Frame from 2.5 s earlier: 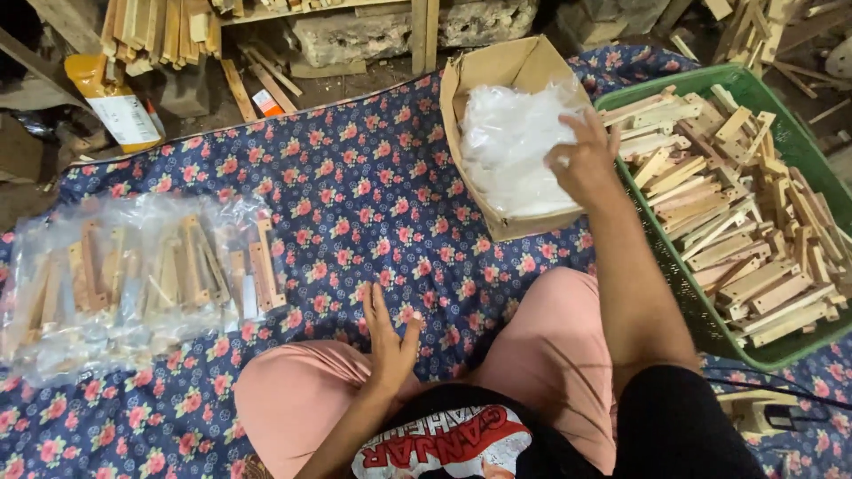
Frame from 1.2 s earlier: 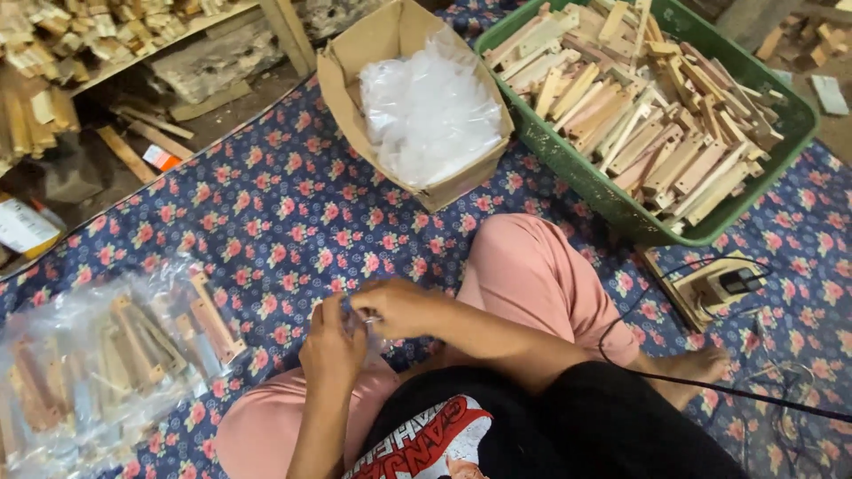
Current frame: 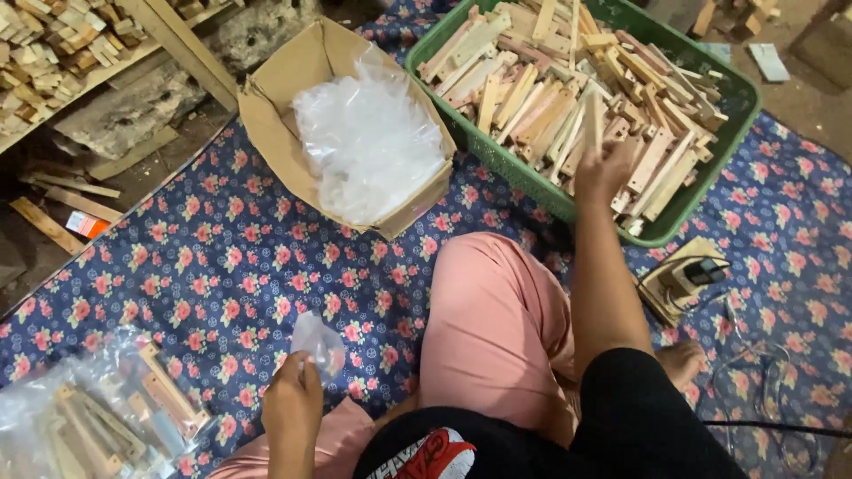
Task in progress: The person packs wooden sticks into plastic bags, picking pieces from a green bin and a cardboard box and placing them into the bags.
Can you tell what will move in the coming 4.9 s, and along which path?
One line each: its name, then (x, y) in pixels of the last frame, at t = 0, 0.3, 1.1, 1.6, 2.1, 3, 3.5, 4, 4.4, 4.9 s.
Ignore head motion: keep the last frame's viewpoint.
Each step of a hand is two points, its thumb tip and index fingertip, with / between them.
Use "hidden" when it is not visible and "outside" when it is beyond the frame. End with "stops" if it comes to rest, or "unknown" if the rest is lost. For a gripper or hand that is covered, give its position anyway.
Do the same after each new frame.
clear plastic bag: (317, 346) (320, 344) (329, 344) (322, 344) (319, 346) (254, 406) (238, 424) (250, 420) (234, 435) (298, 458)
pair of pale wooden sticks: (594, 126) (584, 119) (581, 114) (581, 119) (566, 121) (406, 186) (263, 391) (222, 434) (242, 401) (218, 410)
left hand: (308, 369)/(306, 358) (310, 367)/(306, 359) (321, 369)/(319, 358) (319, 364)/(312, 348) (317, 367)/(310, 353) (227, 412)/(225, 396) (205, 416)/(211, 401) (220, 418)/(228, 402) (210, 438)/(192, 410) (263, 396)/(273, 389)
right hand: (595, 152)/(605, 146) (562, 147)/(585, 137) (573, 143)/(573, 148) (565, 142)/(568, 145) (521, 144)/(572, 135) (435, 232)/(436, 213) (310, 364)/(274, 356) (251, 400)/(230, 404) (288, 358)/(254, 347) (277, 447)/(248, 426)

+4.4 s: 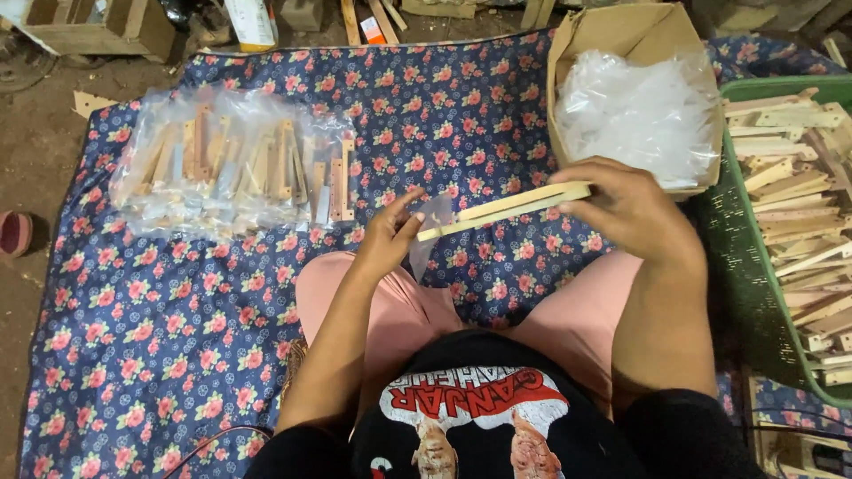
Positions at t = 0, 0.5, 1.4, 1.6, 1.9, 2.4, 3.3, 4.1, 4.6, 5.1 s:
clear plastic bag: (430, 233) (447, 287) (457, 299) (455, 300) (452, 302) (446, 305) (436, 238) (436, 246) (428, 236) (461, 232)
pair of pale wooden sticks: (503, 210) (443, 207) (462, 231) (470, 232) (479, 252) (454, 227) (511, 198) (467, 216) (436, 228) (451, 252)
left hand: (418, 220)/(422, 193) (469, 226)/(467, 229) (458, 275)/(452, 274) (461, 277)/(453, 275) (459, 286)/(453, 280) (456, 265)/(446, 274) (418, 225)/(421, 222) (428, 191)/(438, 194) (413, 202)/(421, 199) (439, 260)/(465, 242)
right hand: (562, 210)/(552, 182) (461, 264)/(468, 232) (467, 209)/(473, 216) (482, 210)/(486, 218) (487, 234)/(488, 217) (518, 206)/(542, 171) (555, 229)/(555, 203) (446, 211)/(448, 211) (447, 233)/(434, 223) (426, 162)/(428, 165)

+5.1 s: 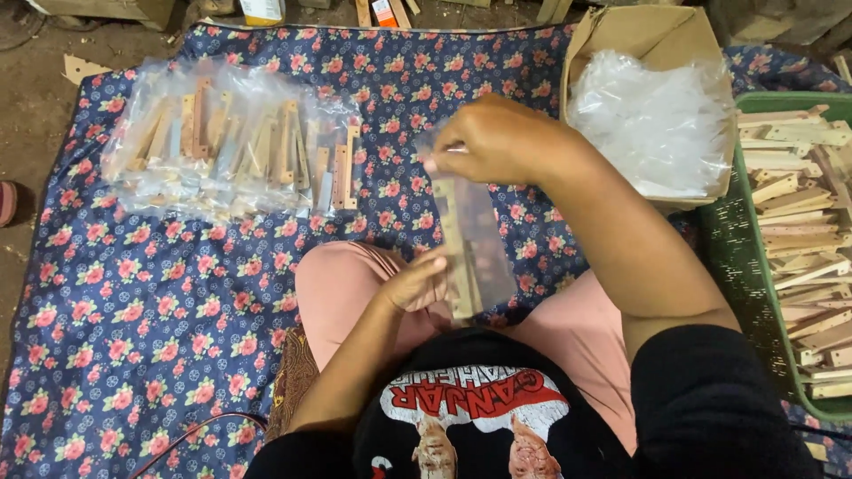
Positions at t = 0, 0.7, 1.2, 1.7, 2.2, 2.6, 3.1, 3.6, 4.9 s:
clear plastic bag: (469, 233) (460, 198) (420, 162) (379, 178) (360, 179) (357, 189) (385, 205) (467, 244) (476, 206)
pair of pale wooden sticks: (457, 253) (448, 235) (425, 202) (390, 205) (368, 213) (359, 216) (384, 229) (449, 259) (459, 241)
left hand: (442, 259)/(468, 241) (444, 246)/(448, 237) (446, 259)/(440, 231) (433, 246)/(429, 233) (419, 234)/(405, 218) (409, 235)/(398, 220) (419, 250)/(416, 237) (458, 313)/(455, 302) (447, 294)/(455, 280)
right hand: (441, 158)/(442, 162) (454, 185)/(466, 126) (456, 213)/(452, 162) (462, 225)/(464, 218) (442, 260)/(439, 258) (440, 251)/(436, 257) (464, 259)/(462, 265) (490, 156)/(493, 126) (475, 124)/(480, 110)

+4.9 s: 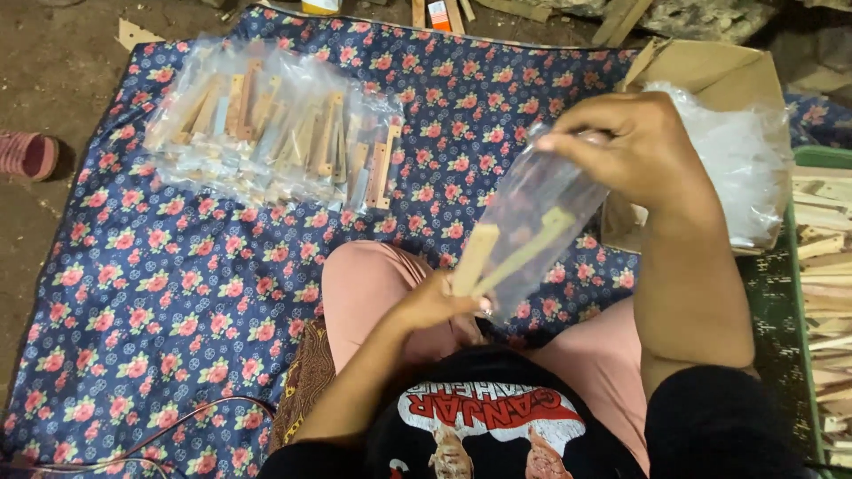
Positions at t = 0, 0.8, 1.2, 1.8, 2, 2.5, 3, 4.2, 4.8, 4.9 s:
clear plastic bag: (532, 226) (292, 115) (294, 122) (283, 114) stops
pair of pale wooden sticks: (503, 258) (288, 126) (290, 127) (278, 121) stops
clear plastic bag: hidden hidden hidden hidden hidden (783, 162) (806, 148) (681, 246) (580, 255) (571, 252)
left hand: (480, 308)/(489, 295) (288, 135)/(257, 123) (326, 152)/(306, 136) (534, 270)/(527, 235) (538, 285)/(534, 254) (508, 293)/(502, 269) (502, 300)/(500, 274) (568, 293)/(578, 277) (486, 232)/(490, 237) (478, 222)/(484, 230)
right hand: (547, 146)/(554, 133) (481, 239)/(476, 237) (482, 248)/(479, 245) (784, 205)/(793, 196) (759, 158)/(794, 138) (752, 122)/(742, 127) (826, 126)/(829, 129) (811, 181)/(803, 189) (690, 248)/(677, 258) (666, 237)/(650, 239)

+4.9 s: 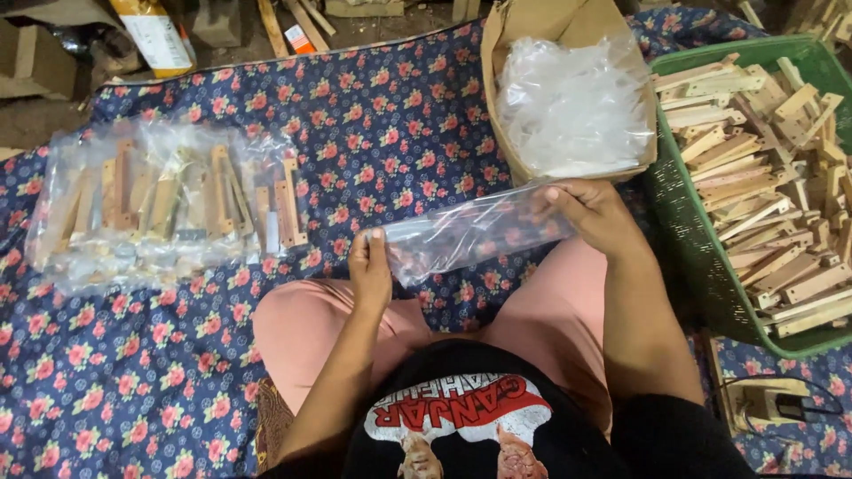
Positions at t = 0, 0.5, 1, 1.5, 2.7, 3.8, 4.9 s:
clear plastic bag: (469, 232) (459, 242) (486, 238) (485, 235) (497, 203) (503, 226) (480, 237)
left hand: (376, 233)/(387, 238) (367, 238)/(378, 237) (430, 287)/(426, 264) (427, 276)/(421, 271) (455, 256)/(460, 252) (441, 254)/(435, 252) (425, 246)/(417, 254)
right hand: (541, 189)/(530, 195) (511, 216)/(497, 199) (539, 192)/(525, 178) (537, 195)/(526, 186) (522, 171)/(502, 156) (520, 212)/(515, 205) (529, 228)/(523, 218)

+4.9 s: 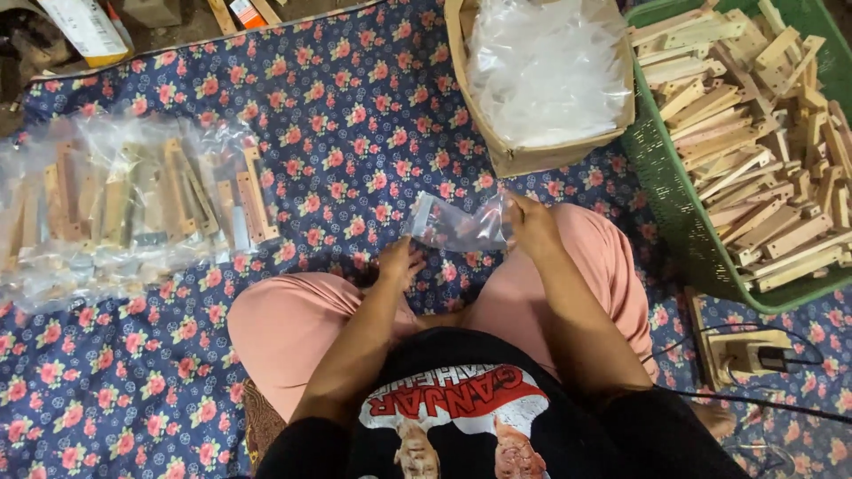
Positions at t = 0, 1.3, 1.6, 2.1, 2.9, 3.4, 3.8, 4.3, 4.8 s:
clear plastic bag: (461, 222) (439, 236) (426, 224) (424, 198) (387, 233) (409, 215) (417, 209) (417, 209) (381, 226)
pair of tan wooden sticks: hidden hidden hidden hidden hidden hidden (753, 138) (753, 137) (494, 216)
left hand: (407, 233)/(401, 242) (377, 248)/(374, 245) (353, 241)/(349, 242) (346, 224)/(345, 233) (447, 227)/(443, 229) (440, 217)/(440, 208) (447, 217)/(436, 221) (447, 222)/(442, 210) (415, 226)/(416, 222)
right hand: (510, 208)/(503, 198) (490, 192)/(497, 189) (480, 198)/(476, 188) (475, 155)/(469, 139) (448, 237)/(439, 178) (622, 136)/(624, 135) (707, 143)/(728, 159) (731, 152)/(733, 166) (529, 237)/(525, 217)

